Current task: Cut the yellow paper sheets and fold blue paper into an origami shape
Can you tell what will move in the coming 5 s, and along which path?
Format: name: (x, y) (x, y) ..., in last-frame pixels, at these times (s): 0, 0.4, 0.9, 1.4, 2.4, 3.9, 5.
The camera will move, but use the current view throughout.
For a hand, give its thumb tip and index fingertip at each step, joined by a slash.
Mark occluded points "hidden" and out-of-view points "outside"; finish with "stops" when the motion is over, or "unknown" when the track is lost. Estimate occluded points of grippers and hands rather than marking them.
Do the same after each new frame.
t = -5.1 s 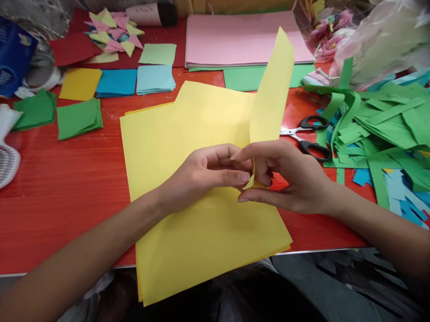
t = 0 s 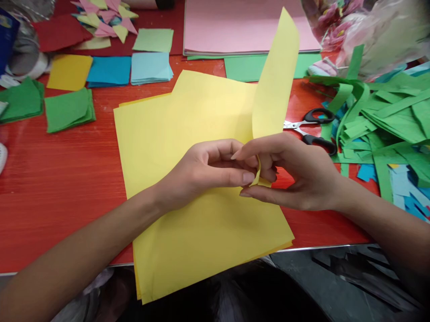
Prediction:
light yellow paper sheet: (249, 119) (248, 119) (247, 119) (247, 119) (247, 120) (261, 141) (254, 140)
left hand: (259, 179)/(257, 169) (258, 178)/(256, 170) (256, 180)/(255, 172) (249, 180)/(253, 173) (244, 179)/(250, 173) (220, 100)/(188, 113) (204, 108)/(214, 114)
right hand: (242, 193)/(236, 161) (242, 192)/(234, 160) (243, 186)/(233, 161) stops

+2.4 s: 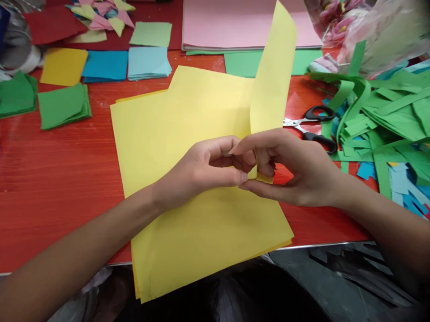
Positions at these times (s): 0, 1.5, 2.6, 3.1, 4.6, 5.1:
light yellow paper sheet: (247, 116) (263, 137) (255, 136) (226, 38) hidden hidden
light yellow paper sheet: (194, 207) (194, 207) (194, 207) (194, 207) (192, 174) (189, 174)
left hand: (244, 176)/(250, 170) (220, 94)/(187, 108) unknown

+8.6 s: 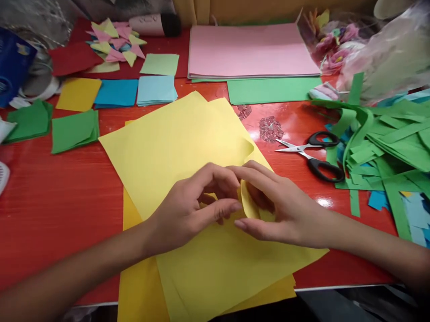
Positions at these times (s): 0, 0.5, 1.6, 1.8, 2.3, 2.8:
light yellow paper sheet: (212, 188) (210, 186) (209, 186) (209, 186) (213, 208) (217, 197)
golden yellow paper sheets: (195, 219) (195, 219) (195, 219) (195, 219) (195, 219) (199, 210)
left hand: (243, 206)/(239, 197) (242, 210)/(242, 201) (234, 200)/(244, 195) (233, 199)/(245, 193) (216, 177)/(223, 173) (147, 121)/(154, 120)
right hand: (232, 221)/(220, 180) (229, 223)/(223, 194) (228, 225)/(223, 193) (228, 226)/(220, 190) (274, 258)/(272, 234) (335, 230)/(312, 218)

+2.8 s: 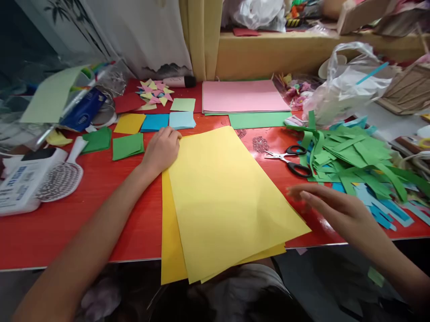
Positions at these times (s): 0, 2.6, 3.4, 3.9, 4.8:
light yellow paper sheet: (225, 195) (336, 190) (319, 203) (272, 212) (232, 197)
light yellow paper sheet: hidden (325, 191) (308, 203) (266, 207) (233, 195)
golden yellow paper sheets: (212, 206) (222, 198) (217, 203) (213, 203) (225, 212)
left hand: (178, 139)/(181, 139) (174, 153)/(172, 145) (176, 149)/(170, 150) (182, 147)/(172, 149) (178, 147)/(176, 143)
right hand: (303, 199)/(291, 196) (424, 231)/(406, 208) (392, 231)/(383, 218) (329, 230)/(332, 222) (277, 198)/(273, 179)

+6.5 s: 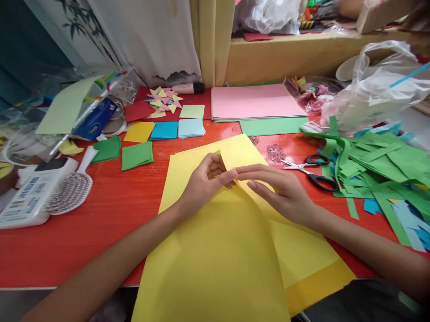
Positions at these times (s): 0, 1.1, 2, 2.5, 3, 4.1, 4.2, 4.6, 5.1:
light yellow paper sheet: (218, 246) (217, 224) (218, 226) stops
left hand: (239, 172)/(230, 167) (250, 195)/(258, 183) (253, 198)/(255, 190) (253, 196)/(255, 193) (251, 196)/(256, 193) (248, 196)/(254, 194) (247, 196)/(255, 194) (243, 198)/(257, 195) (249, 199)/(259, 195)
right hand: (249, 182)/(232, 173) (236, 199)/(219, 157) (237, 208)/(216, 168) (236, 208)/(216, 172) (237, 208)/(216, 173) (237, 208)/(215, 176) stops

